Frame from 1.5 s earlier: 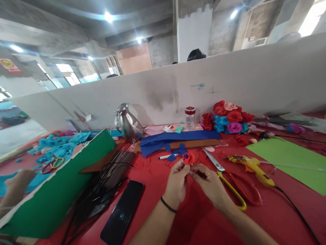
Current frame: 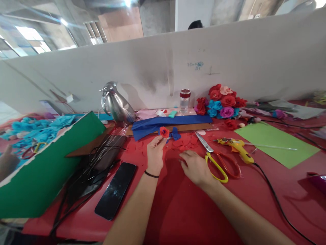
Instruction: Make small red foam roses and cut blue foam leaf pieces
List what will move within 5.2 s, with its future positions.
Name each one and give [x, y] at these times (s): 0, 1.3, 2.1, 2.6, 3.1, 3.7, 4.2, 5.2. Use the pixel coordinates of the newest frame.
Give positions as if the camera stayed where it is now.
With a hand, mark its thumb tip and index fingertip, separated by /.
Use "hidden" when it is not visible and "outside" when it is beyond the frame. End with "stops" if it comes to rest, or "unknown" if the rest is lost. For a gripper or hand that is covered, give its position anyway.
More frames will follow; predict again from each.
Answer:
small red foam rose: [164, 132] hidden [168, 136] [169, 137] [172, 138] [172, 139] [173, 136] [185, 143]
red foam petal: hidden hidden [181, 144] [182, 144] [184, 149] [184, 146] [187, 143] [191, 147]
left hand: [168, 138]/[167, 137] [193, 170]/[203, 165] [166, 143]/[170, 143] [180, 143]/[176, 144] [182, 145]/[176, 146] [178, 148]/[180, 147] [177, 141]/[177, 142] [186, 149]/[185, 148]
right hand: [182, 160]/[178, 159] [160, 151]/[159, 151] [177, 140]/[179, 142] [188, 141]/[185, 144] [185, 147]/[187, 148] [188, 147]/[186, 147] [191, 139]/[191, 143] [193, 139]/[190, 147]

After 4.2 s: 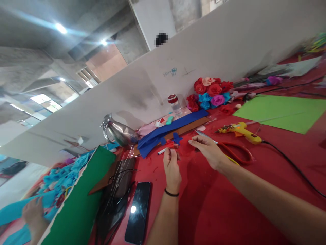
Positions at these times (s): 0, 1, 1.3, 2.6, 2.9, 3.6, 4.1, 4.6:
small red foam rose: [171, 144] [182, 148] [182, 148] [180, 155] [180, 156] [180, 146] [183, 147] [179, 146]
left hand: [175, 147]/[177, 148] [185, 153]/[186, 151] [184, 152]/[184, 150] [185, 157]/[182, 154] [184, 156]/[183, 156] [181, 150]/[183, 152] [183, 150]/[182, 150] [183, 151]/[180, 152]
right hand: [188, 141]/[190, 144] [187, 142]/[188, 150] [186, 142]/[188, 152] [182, 160]/[181, 158] [184, 157]/[182, 157] [187, 146]/[187, 150] [188, 143]/[188, 147] [189, 141]/[191, 146]

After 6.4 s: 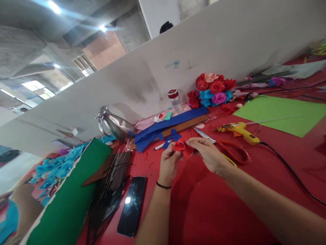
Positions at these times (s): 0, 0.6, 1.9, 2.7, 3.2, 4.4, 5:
small red foam rose: [179, 146] [177, 145] [181, 146] [180, 145] [185, 148] [186, 156] [184, 153]
left hand: [181, 151]/[182, 151] [179, 149]/[179, 152] [181, 149]/[182, 152] [181, 150]/[181, 151] [184, 153]/[185, 152] [186, 160]/[185, 160] [184, 159]/[184, 157]
right hand: [185, 142]/[187, 150] [191, 136]/[190, 142] [186, 140]/[187, 145] [190, 139]/[190, 145] [189, 141]/[187, 145] [186, 148]/[189, 156] [185, 144]/[188, 153]

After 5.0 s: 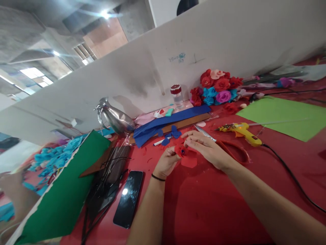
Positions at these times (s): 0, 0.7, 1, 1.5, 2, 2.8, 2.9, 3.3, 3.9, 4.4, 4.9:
small red foam rose: [183, 150] [183, 148] [179, 141] [173, 139] [184, 144] [205, 129] [204, 117] [200, 87] [195, 95] stops
left hand: [183, 157]/[183, 154] [182, 154]/[182, 150] [177, 148]/[178, 145] [175, 145]/[174, 145] [181, 146]/[181, 146] [176, 144]/[180, 148] [174, 144]/[178, 147] [178, 146]/[184, 147] [178, 147]/[185, 149] [180, 147]/[186, 147] [161, 143]/[159, 136]
right hand: [186, 142]/[187, 151] [186, 142]/[187, 149] [188, 144]/[190, 148] [189, 144]/[192, 148] [180, 149]/[180, 149] [196, 133]/[194, 129] [198, 119]/[196, 115] [197, 86]/[196, 85] [194, 91]/[193, 89] [185, 107]/[182, 109] [212, 185]/[207, 188]

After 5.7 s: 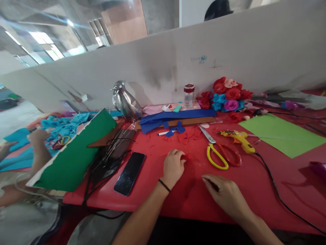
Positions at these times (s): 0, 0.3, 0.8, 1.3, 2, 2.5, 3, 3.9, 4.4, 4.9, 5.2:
small stack of red foam petals: [186, 158] [182, 155] [185, 150] [188, 140] [200, 136] [193, 140] [190, 140] [204, 136] [208, 134] stops
left hand: [182, 160]/[185, 157] [177, 157]/[182, 154] [180, 141]/[178, 139] [188, 144]/[185, 140] [178, 139]/[179, 136] [180, 137]/[184, 137] [185, 142]/[192, 136] [182, 139]/[186, 137] [191, 149]/[195, 144] [199, 149]/[197, 143] [187, 147]/[191, 146]
right hand: [207, 181]/[200, 180] [197, 159]/[193, 151] [187, 154]/[185, 156] [189, 145]/[188, 141] [198, 134]/[199, 137] [192, 142]/[191, 142] [190, 145]/[190, 147] [204, 131]/[206, 134] [209, 130]/[212, 133] stops

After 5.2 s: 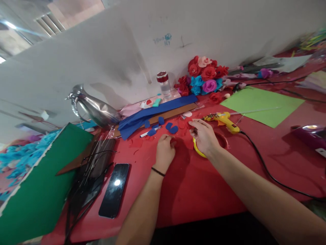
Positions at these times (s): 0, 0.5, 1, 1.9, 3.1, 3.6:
small stack of red foam petals: [189, 126] [181, 131] [174, 134] [172, 136] [160, 132] [169, 135]
left hand: [172, 144]/[177, 141] [172, 137]/[170, 132] [173, 133]/[172, 135] [172, 134]/[170, 135] [161, 131]/[160, 133] [171, 135]/[170, 136]
right hand: [189, 123]/[193, 124] [180, 130]/[183, 130] [176, 132]/[178, 132] [178, 135]/[181, 138] [182, 130]/[183, 129] [174, 138]/[175, 138]

